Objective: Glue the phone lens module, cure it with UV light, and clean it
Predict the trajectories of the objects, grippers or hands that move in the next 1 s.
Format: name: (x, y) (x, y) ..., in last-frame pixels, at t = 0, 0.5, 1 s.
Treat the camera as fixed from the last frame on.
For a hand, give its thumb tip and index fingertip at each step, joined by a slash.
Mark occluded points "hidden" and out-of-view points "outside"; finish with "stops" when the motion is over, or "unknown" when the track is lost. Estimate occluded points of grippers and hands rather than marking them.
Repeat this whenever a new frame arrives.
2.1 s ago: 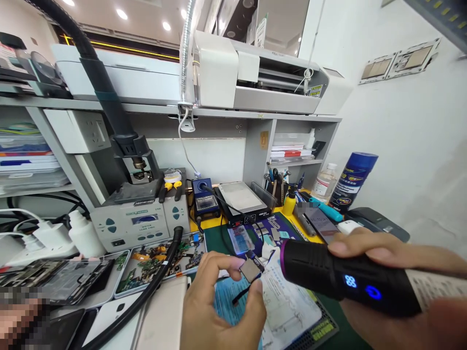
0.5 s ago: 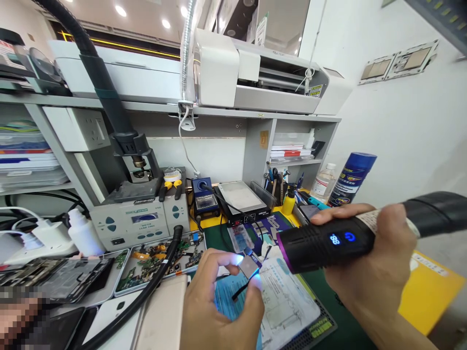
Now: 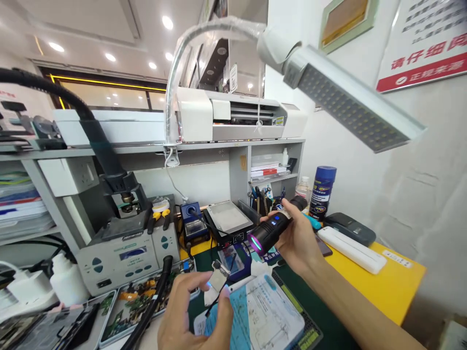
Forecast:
black UV flashlight: (277, 225) (264, 231) (266, 229)
phone dual-lens camera module with flex cables: (222, 283) (213, 279) (216, 279)
right hand: (281, 201)/(273, 212) (264, 210)/(257, 215) (261, 211)/(254, 213)

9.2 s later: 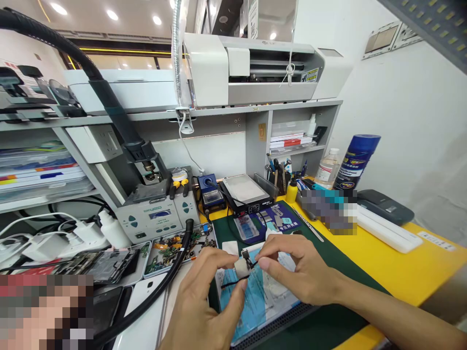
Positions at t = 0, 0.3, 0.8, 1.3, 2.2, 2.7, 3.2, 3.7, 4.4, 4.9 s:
phone dual-lens camera module with flex cables: (242, 266) (242, 267) (242, 269) (246, 273) (255, 282) (258, 284) (259, 285) (261, 285) (259, 274) (252, 274)
left hand: (239, 275)/(239, 267) (239, 276)/(240, 269) (236, 280)/(239, 267) (238, 285)/(245, 270) (248, 290)/(252, 283) (247, 291)/(256, 283) (247, 295)/(260, 286) (244, 294)/(259, 286) (240, 291)/(258, 284) (242, 280)/(246, 270)
right hand: (263, 261)/(261, 268) (265, 265)/(259, 266) (257, 280)/(262, 270) (258, 274)/(260, 263) (256, 263)/(255, 262) (260, 263)/(256, 263) (261, 266)/(257, 265) (264, 270)/(260, 261) (263, 267)/(260, 261) (265, 248)/(260, 252)

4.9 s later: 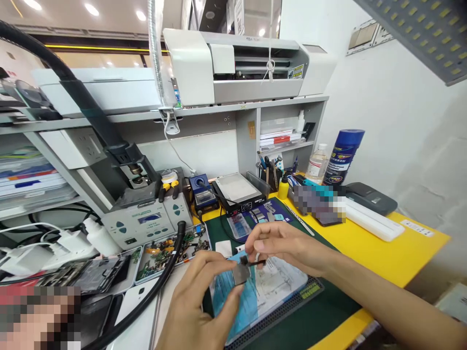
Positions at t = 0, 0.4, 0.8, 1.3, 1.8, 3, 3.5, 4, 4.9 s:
phone dual-lens camera module with flex cables: (242, 273) (229, 261) (224, 254) (233, 261) (235, 264) (236, 263) (233, 258) (228, 261) (240, 272)
left hand: (231, 279)/(236, 269) (228, 270)/(225, 259) (222, 266)/(219, 254) (228, 274)/(229, 258) (229, 279)/(232, 263) (234, 269)/(233, 265) (233, 264)/(229, 259) (222, 258)/(224, 270) (226, 264)/(237, 284)
right hand: (253, 247)/(249, 250) (266, 233)/(264, 235) (243, 263)/(248, 266) (241, 264)/(254, 265) (243, 267)/(256, 264) (245, 268)/(255, 267) (247, 262)/(256, 263) (249, 267)/(242, 264) (243, 255)/(249, 265)

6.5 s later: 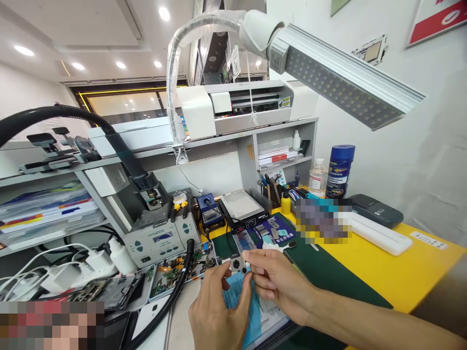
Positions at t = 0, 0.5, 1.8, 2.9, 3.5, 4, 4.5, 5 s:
phone dual-lens camera module with flex cables: (238, 264) (226, 264) (230, 284) (241, 279) (241, 278) (241, 278) (241, 277) (239, 273)
left hand: (245, 273)/(231, 265) (231, 273)/(225, 258) (233, 292)/(235, 272) (235, 288)/(238, 286) (238, 288)/(236, 295) (238, 284)/(235, 297) (239, 283)/(239, 302) (237, 281)/(235, 271)
right hand: (242, 250)/(256, 265) (250, 242)/(250, 251) (239, 291)/(246, 289) (247, 270)/(256, 277) stops

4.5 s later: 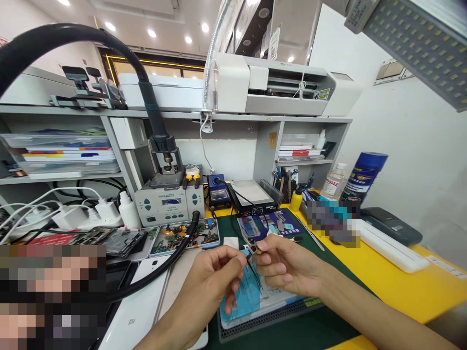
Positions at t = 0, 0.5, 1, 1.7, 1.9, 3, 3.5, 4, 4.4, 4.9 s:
phone dual-lens camera module with flex cables: (252, 250) (249, 247) (246, 245) (244, 250) (244, 250) (250, 254) (251, 256) (252, 260) (251, 259) (255, 263)
left hand: (251, 254)/(246, 272) (249, 251)/(243, 246) (241, 259)/(237, 227) (238, 262)/(242, 243) (238, 261)/(243, 244) (243, 262)/(247, 249) (243, 265)/(246, 250) (245, 270)/(251, 254) (243, 268)/(248, 253) (245, 272)/(252, 258)
right hand: (258, 247)/(268, 255) (256, 244)/(267, 255) (253, 250)/(259, 257) (252, 255)/(259, 263) (252, 257)/(259, 263) (262, 250)/(266, 257) (262, 249)/(260, 255) (260, 254)/(261, 261) (260, 249)/(263, 259) (260, 252)/(262, 252)

